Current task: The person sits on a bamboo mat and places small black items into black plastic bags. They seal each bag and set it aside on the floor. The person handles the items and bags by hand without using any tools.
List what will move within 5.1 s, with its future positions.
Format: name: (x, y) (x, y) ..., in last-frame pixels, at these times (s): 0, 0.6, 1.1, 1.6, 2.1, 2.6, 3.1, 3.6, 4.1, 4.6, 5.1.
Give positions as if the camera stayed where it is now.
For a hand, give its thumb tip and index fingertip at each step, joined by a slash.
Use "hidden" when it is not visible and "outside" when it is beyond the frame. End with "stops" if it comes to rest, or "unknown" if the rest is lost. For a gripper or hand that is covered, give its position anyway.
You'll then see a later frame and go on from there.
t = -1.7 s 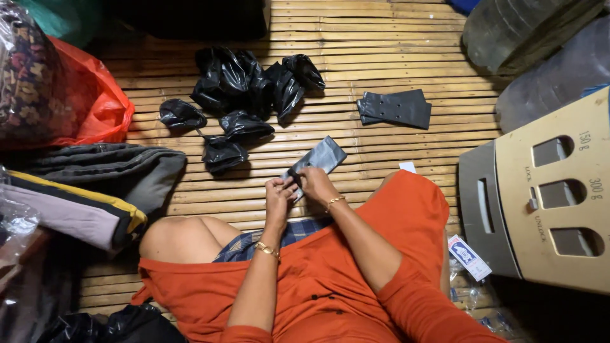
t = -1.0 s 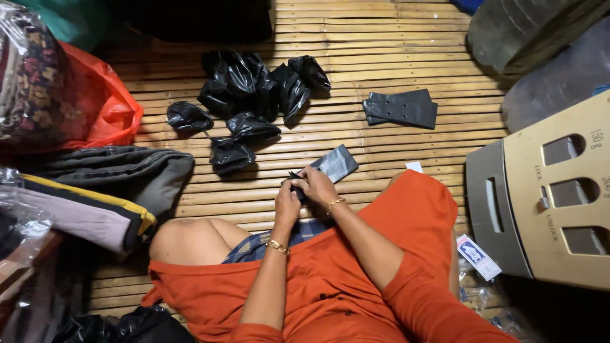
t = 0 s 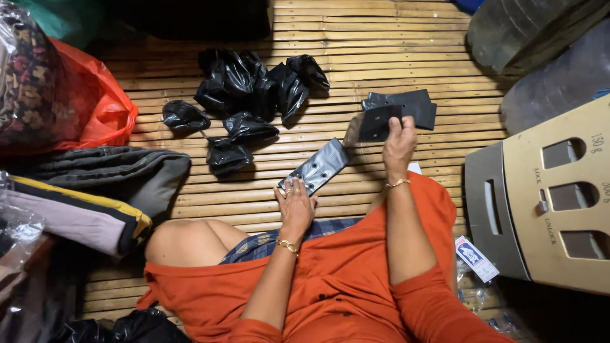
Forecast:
black plastic bag: (375, 125) (322, 163) (293, 193) (309, 230) (309, 241) (296, 211) (297, 199) (289, 190) (291, 174) (305, 155) (295, 164)
left hand: (316, 199)/(301, 181) (298, 178)/(295, 178) (275, 169)/(288, 183) (276, 181)/(288, 190) (268, 179)/(279, 194) (271, 176)/(287, 189) (296, 191)/(291, 186) (298, 189)/(293, 189) (307, 185)/(296, 184) (291, 162)/(291, 153) (280, 166)/(281, 168)
right hand: (395, 119)/(393, 125) (358, 142)/(359, 148) (290, 180)/(306, 190) (281, 202)/(296, 204) (275, 203)/(286, 209) (288, 178)/(297, 186) (292, 182)/(292, 181) (298, 177)/(301, 181) (301, 173)/(299, 152) (315, 151)/(319, 134) (302, 157)/(307, 167)

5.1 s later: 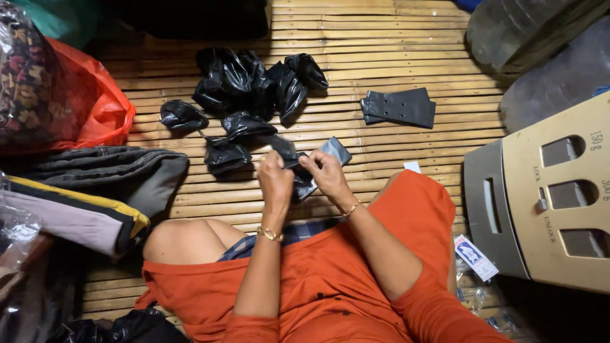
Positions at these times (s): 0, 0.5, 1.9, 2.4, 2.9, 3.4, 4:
black plastic bag: (295, 165) (291, 168) (285, 183) (259, 122) (182, 143) stops
black plastic bag: (332, 152) (332, 152) (332, 152) (332, 152) (321, 170) (311, 175) (346, 140)
left hand: (279, 167)/(281, 168) (271, 165)/(277, 156) (264, 174)/(261, 171) (252, 142)/(239, 139) (275, 180)/(262, 172) (293, 204)/(293, 191) (307, 198)/(297, 179)
right hand: (302, 157)/(307, 168) (302, 162)/(303, 152) (304, 200)/(291, 177) (330, 149)/(324, 129) (293, 180)/(298, 179) (301, 169)/(303, 171) (360, 128)/(364, 128)

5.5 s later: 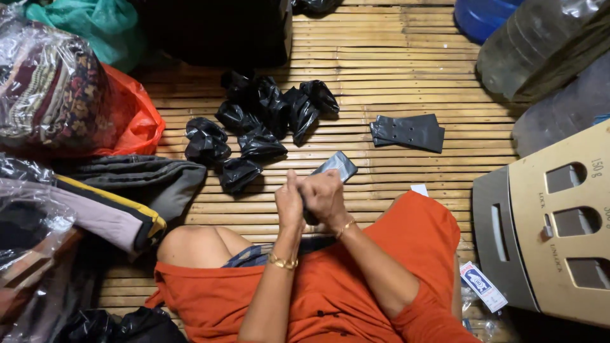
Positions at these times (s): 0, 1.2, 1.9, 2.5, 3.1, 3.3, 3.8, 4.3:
black plastic bag: (309, 205) (316, 196) (322, 194) (322, 196) (308, 184) (306, 184) (291, 174) (297, 179)
left hand: (290, 168)/(306, 188) (300, 173)/(315, 195) (318, 190)/(314, 190) (302, 196)/(304, 190) (301, 176)/(303, 177) (307, 179)/(305, 178) stops
right hand: (298, 181)/(312, 196) (308, 168)/(320, 187) (312, 163)/(323, 185) (306, 178)/(321, 178) (318, 165)/(321, 171) (315, 168)/(317, 173) (319, 159)/(318, 150) (311, 169)/(316, 151)

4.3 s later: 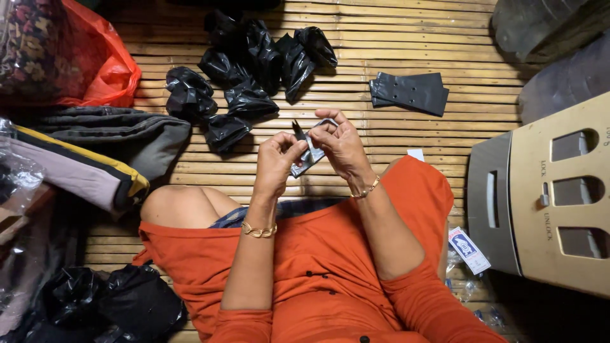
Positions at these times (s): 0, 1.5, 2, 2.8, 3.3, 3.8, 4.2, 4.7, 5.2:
black plastic bag: (300, 134) (288, 137) (302, 143) (325, 140) (286, 151) (336, 139) (258, 95) (233, 98) (233, 98)
black plastic bag: (309, 156) (309, 156) (309, 156) (309, 156) (309, 156) (309, 156) (309, 156) (335, 136) (334, 138)
left hand: (305, 144)/(300, 147) (279, 149)/(277, 138) (301, 155)/(300, 147) (316, 157)/(310, 147) (263, 143)/(264, 137) (335, 175)/(348, 159) (258, 129)/(253, 114) (289, 157)/(282, 149) (301, 179)/(299, 159)
right hand: (313, 132)/(319, 112) (297, 163)/(296, 135) (314, 142)/(323, 112) (332, 126)/(345, 105) (302, 173)/(291, 132) (347, 126)/(354, 111) (318, 146)/(322, 116) (293, 167)/(299, 160) (306, 150)/(308, 150)

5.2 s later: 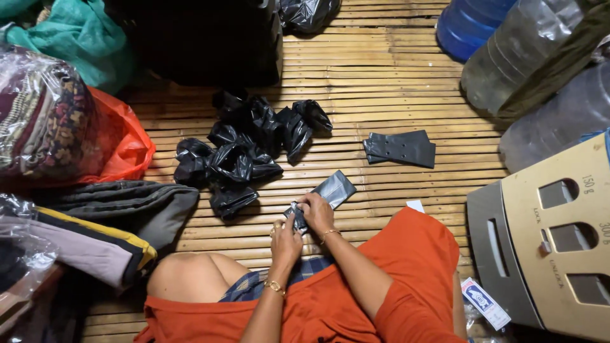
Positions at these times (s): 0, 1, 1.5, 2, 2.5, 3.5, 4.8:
black plastic bag: (326, 195) (316, 198) (368, 162) (340, 195) (325, 229) (312, 229) (288, 186)
left hand: (296, 234)/(293, 215) (311, 230)/(302, 213) (315, 221)/(301, 215) (308, 206)/(302, 204) (315, 202)/(314, 204) (294, 196)/(309, 213) (307, 206)/(308, 202)
right hand: (299, 205)/(301, 205) (308, 193)/(309, 193) (368, 163)/(369, 165) (377, 164)/(372, 166) (338, 181)/(311, 191) (304, 197)/(311, 211) (304, 200)/(308, 203)

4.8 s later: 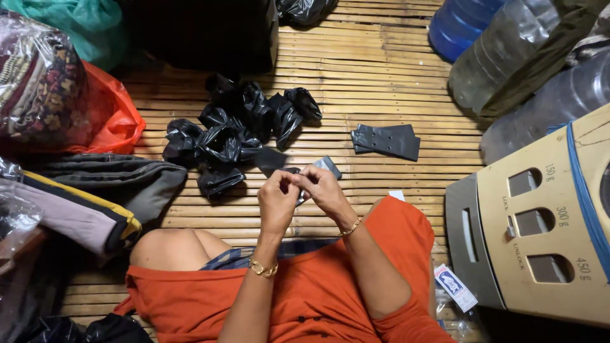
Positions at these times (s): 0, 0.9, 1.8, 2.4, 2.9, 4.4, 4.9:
black plastic bag: (278, 166) (286, 196) (303, 185) (208, 111) (213, 121) stops
black plastic bag: (324, 169) (324, 169) (324, 169) (324, 169) (312, 174) (335, 161) (320, 203)
left hand: (295, 185)/(296, 181) (276, 202)/(274, 183) (301, 207)/(293, 194) (247, 151)/(226, 136) (295, 213)/(286, 202) (305, 214)/(295, 198) (313, 208)/(308, 200)
right hand: (292, 178)/(296, 182) (300, 192)/(296, 180) (311, 177)/(318, 161) (282, 201)/(291, 187) (295, 191)/(294, 181) (353, 155)/(353, 160) (322, 182)/(318, 180)

